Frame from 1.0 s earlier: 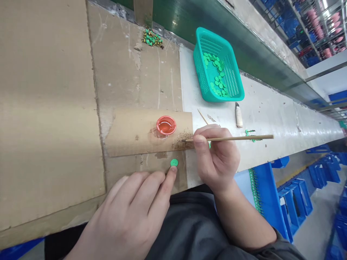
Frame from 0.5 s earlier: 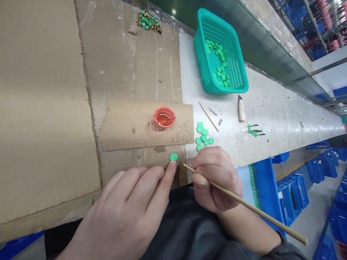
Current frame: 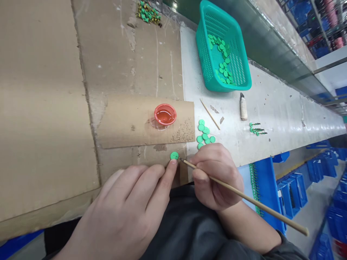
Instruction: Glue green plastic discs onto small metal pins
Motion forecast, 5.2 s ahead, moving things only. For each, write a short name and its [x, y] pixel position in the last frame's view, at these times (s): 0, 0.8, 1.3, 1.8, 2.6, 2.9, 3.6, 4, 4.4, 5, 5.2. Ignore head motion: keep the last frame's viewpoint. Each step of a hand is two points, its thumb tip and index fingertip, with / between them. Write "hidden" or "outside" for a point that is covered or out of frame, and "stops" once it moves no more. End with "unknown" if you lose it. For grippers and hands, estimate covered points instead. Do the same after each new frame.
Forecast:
wooden glue applicator stick with metal tip: [241, 195] [244, 193] [244, 167] [279, 131] [268, 125] [239, 127] [255, 197] [247, 186] [246, 183] [249, 167] [210, 168]
left hand: [161, 186]/[174, 163] [160, 186]/[173, 164] [159, 187]/[173, 165] [162, 184]/[173, 163] [159, 184]/[172, 163] [161, 183]/[173, 163] [161, 184]/[174, 162] [160, 185]/[174, 163] [162, 184]/[175, 162] [159, 185]/[174, 163] [159, 187]/[173, 170]
right hand: [198, 172]/[192, 175] [199, 170]/[194, 174] [204, 159]/[203, 164] [200, 123]/[198, 127] [209, 118]/[206, 122] [193, 128]/[194, 132] [204, 167]/[199, 174] [197, 167]/[194, 171] [196, 165]/[195, 168] [215, 152]/[212, 151] [193, 162]/[189, 167]

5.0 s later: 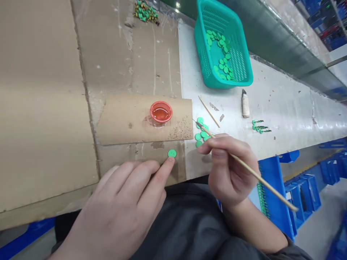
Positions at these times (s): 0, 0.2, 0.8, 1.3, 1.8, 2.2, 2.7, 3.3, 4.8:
wooden glue applicator stick with metal tip: [243, 164] [205, 166] [211, 179] [234, 143] [228, 142] [230, 147] [207, 132] [181, 139] [177, 190]
left hand: [156, 181]/[171, 160] [156, 183]/[169, 168] [142, 186]/[150, 178] [172, 165]/[175, 163] [173, 160]/[177, 161] [171, 169]/[185, 167] [173, 167]/[163, 152] [177, 167]/[166, 160] [173, 171]/[167, 163]
right hand: [211, 149]/[205, 148] [189, 159]/[183, 164] [203, 168]/[194, 169] [220, 156]/[231, 146] [219, 157]/[221, 158] [221, 160]/[222, 163] [205, 157]/[195, 157] [193, 160]/[176, 157] [196, 177]/[180, 181]

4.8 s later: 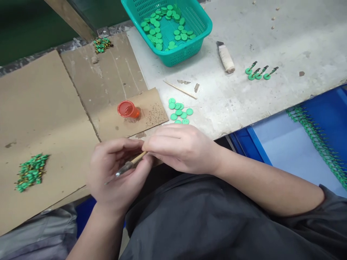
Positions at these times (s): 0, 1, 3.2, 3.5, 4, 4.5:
wooden glue applicator stick with metal tip: [132, 163] [171, 124] [147, 114] [183, 104] [174, 173] [175, 191]
green plastic disc: [154, 145] [154, 145] [154, 145] [154, 145] [153, 187] [153, 193]
small green and gold figure pin: hidden [148, 146] [150, 145] [143, 148] [116, 196] [117, 203]
left hand: [150, 153]/[135, 147] [147, 150]/[139, 147] [148, 151]/[139, 148] [141, 150]/[126, 150] [115, 188]/[104, 175] [114, 195]/[108, 177]
right hand: [149, 150]/[143, 158] [160, 141]/[159, 144] [147, 135]/[155, 144] [169, 131]/[171, 134] [148, 195]/[149, 193] [148, 200]/[150, 206]

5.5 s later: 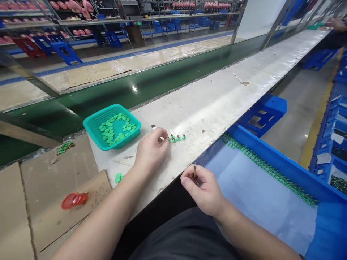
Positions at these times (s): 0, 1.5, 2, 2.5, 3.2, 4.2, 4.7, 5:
wooden glue applicator stick with metal tip: [195, 173] [133, 197] [128, 189] [130, 183] outside [126, 182] [112, 194] [101, 236]
green plastic disc: [169, 141] hidden [152, 155] [152, 155] [152, 155] hidden hidden hidden
small green and gold figure pin: [168, 137] hidden [153, 150] [153, 150] [153, 150] hidden hidden hidden
right hand: [181, 179]/[183, 185] [121, 213]/[131, 200] [122, 197]/[129, 181] [129, 194]/[115, 190] outside [118, 186]/[119, 187] [99, 203]/[103, 204] [88, 237]/[87, 247]

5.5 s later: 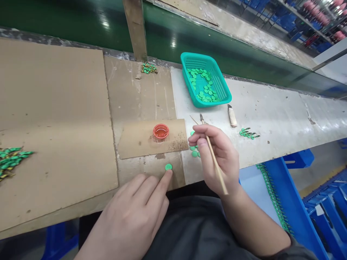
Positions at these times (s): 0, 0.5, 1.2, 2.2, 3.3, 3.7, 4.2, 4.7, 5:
wooden glue applicator stick with metal tip: [213, 155] [197, 117] [191, 115] [200, 135] [206, 177] [208, 175] [206, 172] [212, 152] [207, 123]
left hand: [162, 192]/[171, 175] [159, 192]/[169, 175] [159, 194]/[170, 178] [161, 194]/[168, 179] [162, 195]/[163, 194] [162, 195]/[165, 191] [161, 193]/[166, 187] [163, 192]/[170, 173] [161, 192]/[168, 173]
right hand: [199, 140]/[192, 131] [168, 120]/[171, 132] [166, 120]/[169, 131] [172, 141]/[177, 148] [174, 171]/[175, 176] [175, 172]/[176, 173] [173, 170]/[176, 174] [188, 151]/[185, 157] [172, 128]/[174, 138]

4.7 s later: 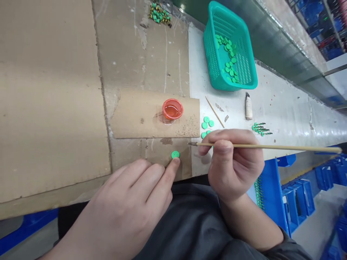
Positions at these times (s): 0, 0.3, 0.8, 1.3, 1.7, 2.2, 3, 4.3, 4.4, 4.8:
wooden glue applicator stick with metal tip: [263, 147] [278, 99] [231, 91] [232, 89] [267, 128] [254, 148] [240, 173] [190, 160] [188, 159] [206, 199]
small green and gold figure pin: hidden hidden hidden hidden hidden hidden hidden [148, 164] [152, 168] [179, 186]
green plastic disc: [175, 155] [175, 155] [175, 155] [175, 155] [175, 155] [175, 155] [175, 155] [173, 163] [172, 163] [181, 165]
left hand: [166, 183]/[176, 161] [164, 182]/[175, 161] [160, 183]/[173, 163] [161, 182]/[174, 164] [164, 181]/[175, 161] [166, 180]/[174, 163] [167, 178]/[170, 177] [128, 171]/[143, 162] unknown
right hand: [219, 139]/[210, 147] [205, 101]/[201, 117] [179, 93]/[182, 114] [180, 94]/[186, 114] [210, 120]/[204, 130] [202, 141]/[198, 146] [190, 161]/[189, 167] [182, 165]/[181, 176] [179, 164]/[179, 173] [183, 193]/[188, 189]

